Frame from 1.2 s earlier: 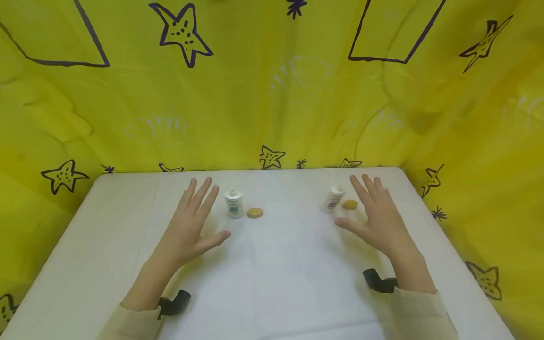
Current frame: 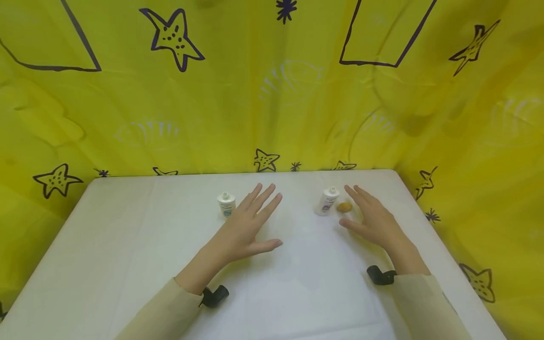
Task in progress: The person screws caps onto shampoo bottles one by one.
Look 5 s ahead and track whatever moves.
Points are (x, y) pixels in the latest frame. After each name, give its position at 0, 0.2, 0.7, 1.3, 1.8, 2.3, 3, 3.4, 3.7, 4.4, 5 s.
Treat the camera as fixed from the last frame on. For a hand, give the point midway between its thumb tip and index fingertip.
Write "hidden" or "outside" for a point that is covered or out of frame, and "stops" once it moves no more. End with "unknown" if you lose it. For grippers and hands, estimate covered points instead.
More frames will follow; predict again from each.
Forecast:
white shampoo bottle with purple label: (327, 201) (327, 201) (327, 201) (327, 201) (328, 201) (325, 202) (289, 216) (283, 228) (280, 234) stops
gold oval bottle cap: (344, 207) (344, 207) (344, 207) (344, 207) (344, 207) (343, 202) (316, 201) (299, 209) (295, 217) stops
left hand: (285, 220) (294, 220) (314, 214) (321, 195) (331, 198) (330, 201) (294, 216) (288, 227) (287, 234) stops
right hand: (348, 205) (347, 205) (347, 205) (349, 207) (348, 208) (345, 203) (317, 201) (301, 210) (299, 218) (302, 223) (300, 224)

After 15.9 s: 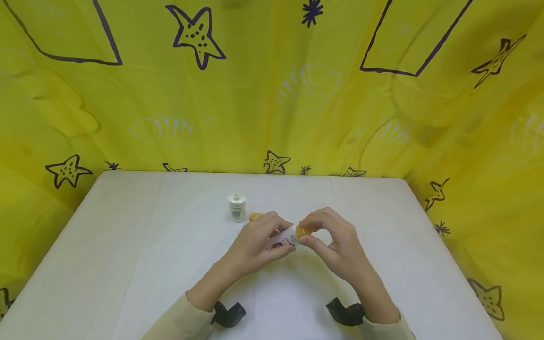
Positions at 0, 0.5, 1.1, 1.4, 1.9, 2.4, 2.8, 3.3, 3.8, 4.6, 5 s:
white shampoo bottle with purple label: (285, 239) (284, 237) (284, 237) (283, 238) (281, 239) (280, 239) (282, 239) (283, 234) (299, 229) (321, 212) (328, 203)
gold oval bottle cap: (303, 231) (302, 230) (302, 231) (301, 231) (298, 231) (296, 233) (296, 234) (292, 222) (301, 212) (325, 198) (332, 190)
left hand: (296, 241) (294, 238) (294, 238) (293, 238) (294, 237) (289, 237) (288, 239) (296, 231) (305, 222) (323, 206) (329, 196)
right hand: (305, 235) (303, 233) (302, 233) (301, 233) (299, 234) (296, 235) (296, 237) (305, 225) (308, 232) (329, 213) (336, 203)

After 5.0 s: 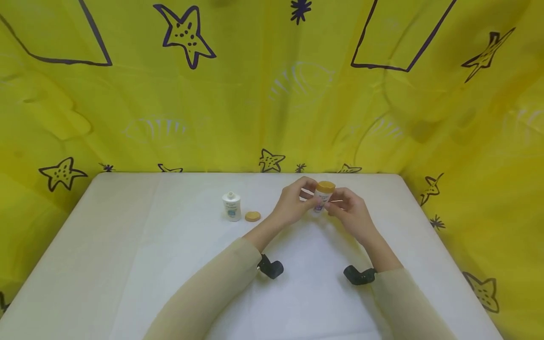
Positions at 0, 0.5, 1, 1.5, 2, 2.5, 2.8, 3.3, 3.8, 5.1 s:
white shampoo bottle with teal label: (232, 208) (232, 208) (232, 208) (232, 208) (232, 208) (232, 208) (232, 208) (232, 208) (232, 208) (241, 220)
gold oval bottle cap: (252, 216) (252, 216) (252, 216) (252, 216) (252, 216) (252, 216) (252, 216) (252, 216) (252, 216) (265, 207)
left hand: (323, 193) (329, 188) (330, 189) (319, 191) (289, 202) (229, 207) (219, 207) (219, 205) (233, 204) (250, 220)
right hand: (330, 200) (335, 195) (337, 195) (343, 199) (316, 210) (285, 219) (271, 219) (255, 217) (249, 216) (267, 209)

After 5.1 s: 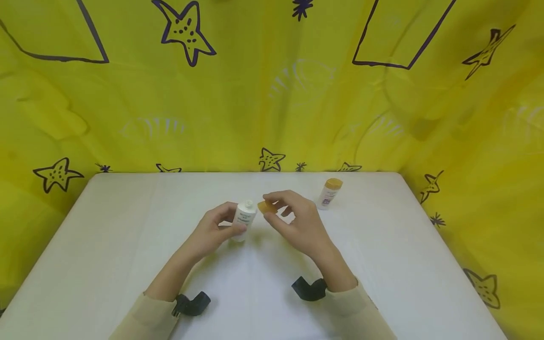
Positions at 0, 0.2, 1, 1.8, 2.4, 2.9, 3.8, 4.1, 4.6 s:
white shampoo bottle with teal label: (243, 220) (245, 225) (250, 230) (246, 231) (248, 231) (244, 230) (248, 233) (249, 232) (244, 230)
gold oval bottle cap: (267, 207) (267, 208) (265, 214) (257, 212) (259, 217) (256, 213) (259, 219) stops
left hand: (251, 220) (253, 225) (258, 231) stops
right hand: (269, 209) (269, 209) (266, 214) (263, 218) stops

